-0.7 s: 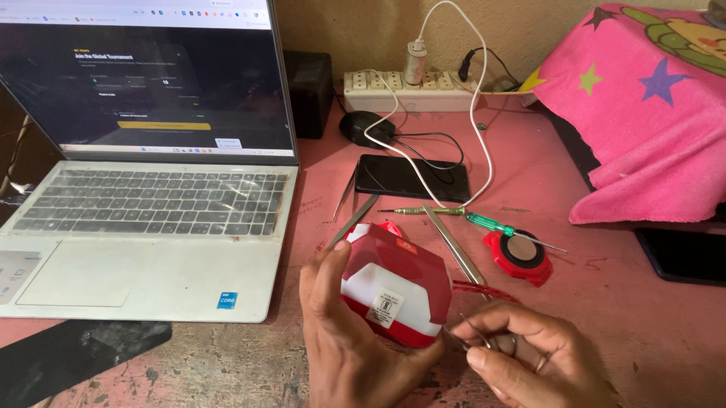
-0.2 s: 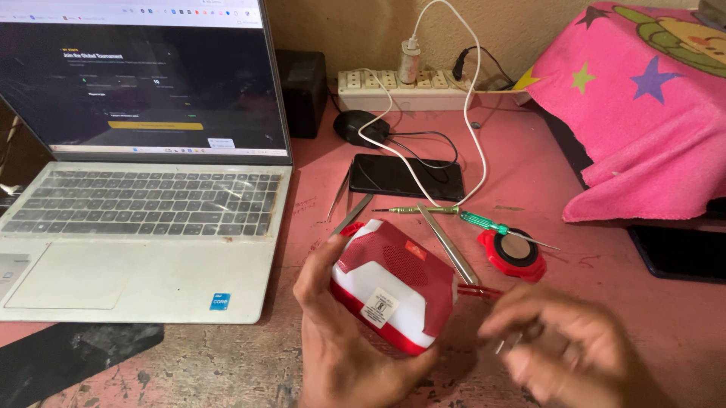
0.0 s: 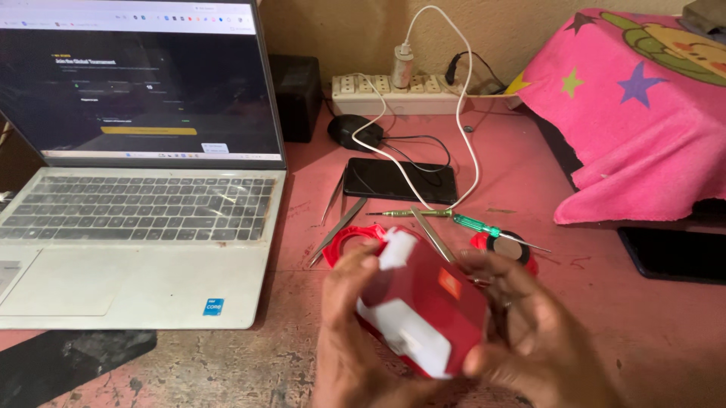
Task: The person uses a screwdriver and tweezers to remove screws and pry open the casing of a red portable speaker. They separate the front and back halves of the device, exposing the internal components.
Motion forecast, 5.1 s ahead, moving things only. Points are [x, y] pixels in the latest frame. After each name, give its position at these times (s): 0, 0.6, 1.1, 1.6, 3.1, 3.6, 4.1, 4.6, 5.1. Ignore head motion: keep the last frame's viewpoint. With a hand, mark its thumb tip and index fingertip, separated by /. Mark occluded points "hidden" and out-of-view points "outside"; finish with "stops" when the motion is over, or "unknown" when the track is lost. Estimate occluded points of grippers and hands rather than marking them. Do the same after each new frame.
red and white portable speaker: [420, 301] [438, 310] [427, 312] [388, 295] [384, 295] [383, 295] [404, 308] [429, 315] [417, 303]
metal tweezers: [499, 308] [519, 308] [485, 307] [462, 345] [456, 321] [459, 319] [478, 306] [488, 291] [505, 294]
left hand: [473, 364]/[361, 266] [395, 344]/[391, 250] [466, 376]/[391, 259] [444, 340]/[350, 253] [431, 317]/[332, 263] [424, 324]/[331, 264] [463, 339]/[357, 266] [428, 381]/[393, 241] [423, 367]/[383, 249]
right hand: [480, 361]/[476, 270] [463, 372]/[494, 288] [470, 380]/[466, 262] [457, 363]/[455, 318] [437, 322]/[435, 322] [439, 329]/[442, 321] [446, 387]/[441, 277] [464, 374]/[454, 265] [482, 335]/[477, 259]

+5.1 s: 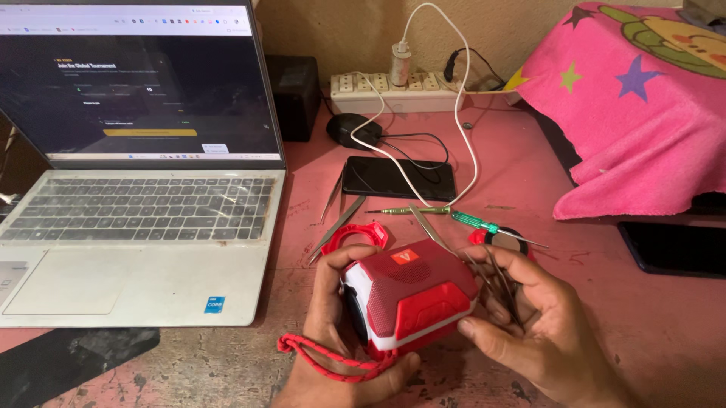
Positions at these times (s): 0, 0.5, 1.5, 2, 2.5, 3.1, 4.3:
red and white portable speaker: [410, 298] [438, 305] [384, 306] [392, 312] [388, 309] [399, 315] [393, 300]
metal tweezers: [498, 288] [505, 268] [473, 331] [468, 329] [442, 314] hidden [441, 347]
left hand: [415, 361]/[374, 246] [431, 373]/[394, 286] [421, 338]/[372, 252] [411, 349]/[363, 244] [406, 332]/[331, 225] [426, 337]/[364, 230] [425, 339]/[341, 239]
right hand: [474, 329]/[470, 254] [499, 283]/[477, 255] [456, 334]/[451, 315] [465, 329]/[460, 315] [444, 307]/[440, 291] [457, 319]/[451, 305] [452, 333]/[453, 321]

